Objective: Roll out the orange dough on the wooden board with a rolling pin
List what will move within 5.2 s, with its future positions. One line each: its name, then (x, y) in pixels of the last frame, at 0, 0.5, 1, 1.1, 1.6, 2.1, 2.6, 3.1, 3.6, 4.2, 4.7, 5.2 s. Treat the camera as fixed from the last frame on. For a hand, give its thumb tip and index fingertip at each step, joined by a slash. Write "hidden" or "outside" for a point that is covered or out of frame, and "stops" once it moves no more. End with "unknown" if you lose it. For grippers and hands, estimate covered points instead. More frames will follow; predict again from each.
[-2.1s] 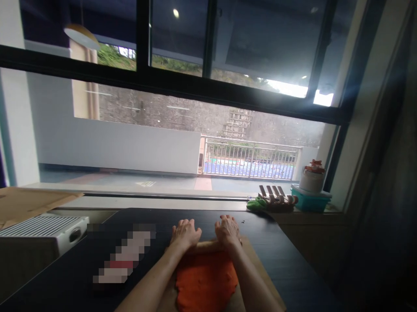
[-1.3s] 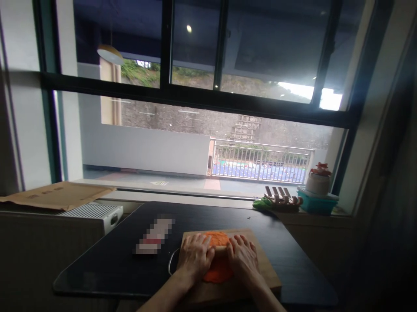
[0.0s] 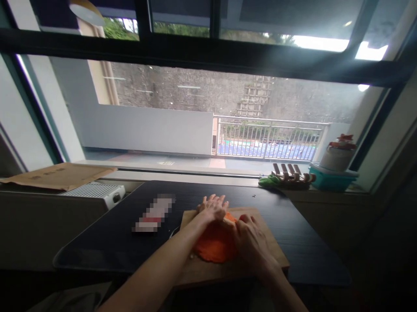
wooden rolling pin: (228, 224) (228, 214) (228, 213) (226, 217) (226, 213) (228, 213) (225, 219) (228, 214) (228, 229) (227, 223) (227, 227) (230, 237)
left hand: (227, 202)/(224, 197) (226, 192)/(223, 197) (219, 194)/(220, 196) (217, 197)/(217, 198) (220, 193)/(218, 194) (220, 196)/(218, 193) (218, 204)/(214, 200) (221, 201)/(216, 199) (222, 222)/(220, 214) (221, 206)/(220, 207) (221, 212)/(220, 206) (232, 225)/(228, 213)
right hand: (236, 224)/(234, 227) (238, 205)/(238, 209) (241, 206)/(240, 208) (239, 208)/(238, 210) (237, 202)/(237, 203) (241, 200)/(240, 200) (236, 209)/(235, 208) (239, 199)/(241, 197) (240, 217)/(240, 212) (236, 210)/(237, 204) (238, 207)/(238, 204) (248, 221)/(245, 216)

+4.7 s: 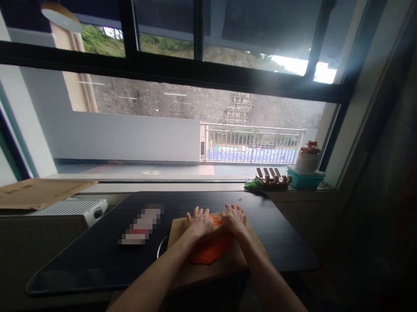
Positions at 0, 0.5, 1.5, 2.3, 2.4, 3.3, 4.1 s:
wooden rolling pin: (216, 231) (219, 241) (217, 232) (217, 231) (215, 230) (221, 243) (210, 229)
left hand: (209, 217)/(209, 212) (220, 228)/(217, 218) (214, 215)/(207, 209) (212, 215)/(208, 209) (209, 211)/(207, 206) (221, 234)/(217, 222) (203, 214)/(199, 205)
right hand: (225, 212)/(226, 209) (234, 224)/(232, 219) (226, 216)/(225, 217) (226, 215)/(224, 217) (223, 212)/(222, 215) (234, 231)/(232, 224) (214, 208)/(216, 207)

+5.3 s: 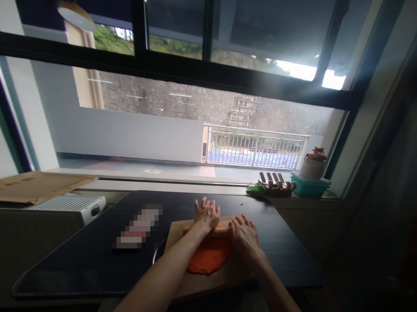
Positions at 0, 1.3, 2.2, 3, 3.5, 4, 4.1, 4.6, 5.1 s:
wooden rolling pin: (220, 232) (215, 223) (216, 228) (215, 224) stops
left hand: (219, 207)/(216, 205) (207, 211)/(206, 208) (209, 216)/(211, 215) (206, 211)/(206, 212) (206, 214)/(206, 211) (207, 208)/(206, 208) (207, 206)/(205, 209) (208, 211)/(205, 215) (208, 208)/(205, 215)
right hand: (232, 223)/(231, 222) (225, 212)/(224, 219) (225, 214)/(225, 221) (224, 209)/(224, 218) (225, 214)/(225, 220) (223, 208)/(223, 216) (223, 206)/(223, 215) (224, 213)/(223, 219) (224, 210)/(222, 217)

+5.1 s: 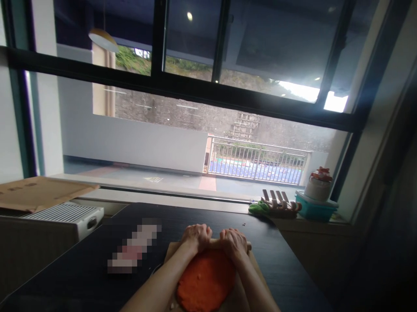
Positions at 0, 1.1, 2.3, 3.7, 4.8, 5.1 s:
wooden rolling pin: (216, 244) (216, 246) (217, 263) (219, 254) (219, 255) (219, 250)
left hand: (209, 228)/(205, 235) (207, 231)/(204, 238) (209, 238)/(205, 235) (212, 233)/(210, 235) (214, 232)/(211, 239) (213, 228)/(210, 232)
right hand: (226, 231)/(224, 239) (225, 235)/(224, 243) (227, 249)/(228, 238) (227, 227)/(227, 235) (227, 232)/(227, 237) (228, 228)/(227, 232)

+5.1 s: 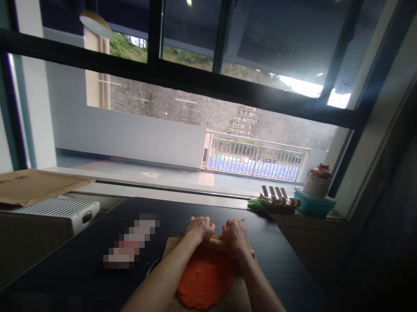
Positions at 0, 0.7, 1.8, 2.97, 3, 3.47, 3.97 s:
wooden rolling pin: (218, 244) (216, 255) (216, 249) (208, 256) (207, 255) (207, 273) (210, 286)
left hand: (212, 223)/(209, 227) (210, 238)/(209, 234) (209, 229)/(205, 223) (206, 224)/(204, 220) (206, 223)/(204, 221) (197, 241)/(195, 233) (193, 256)/(194, 242)
right hand: (227, 223)/(226, 227) (226, 237)/(224, 241) (225, 231)/(224, 235) (223, 247)/(222, 241) (222, 248)/(222, 241) (214, 283)/(215, 261) (235, 297)/(229, 287)

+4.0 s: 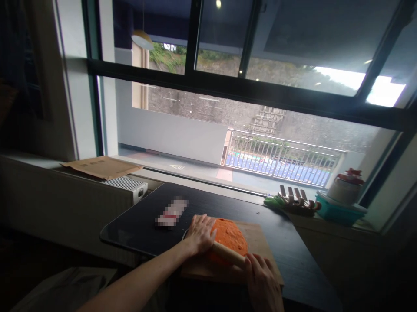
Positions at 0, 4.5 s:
wooden rolling pin: (227, 253) (203, 237)
right hand: (247, 263)/(242, 258) (195, 213)/(196, 213)

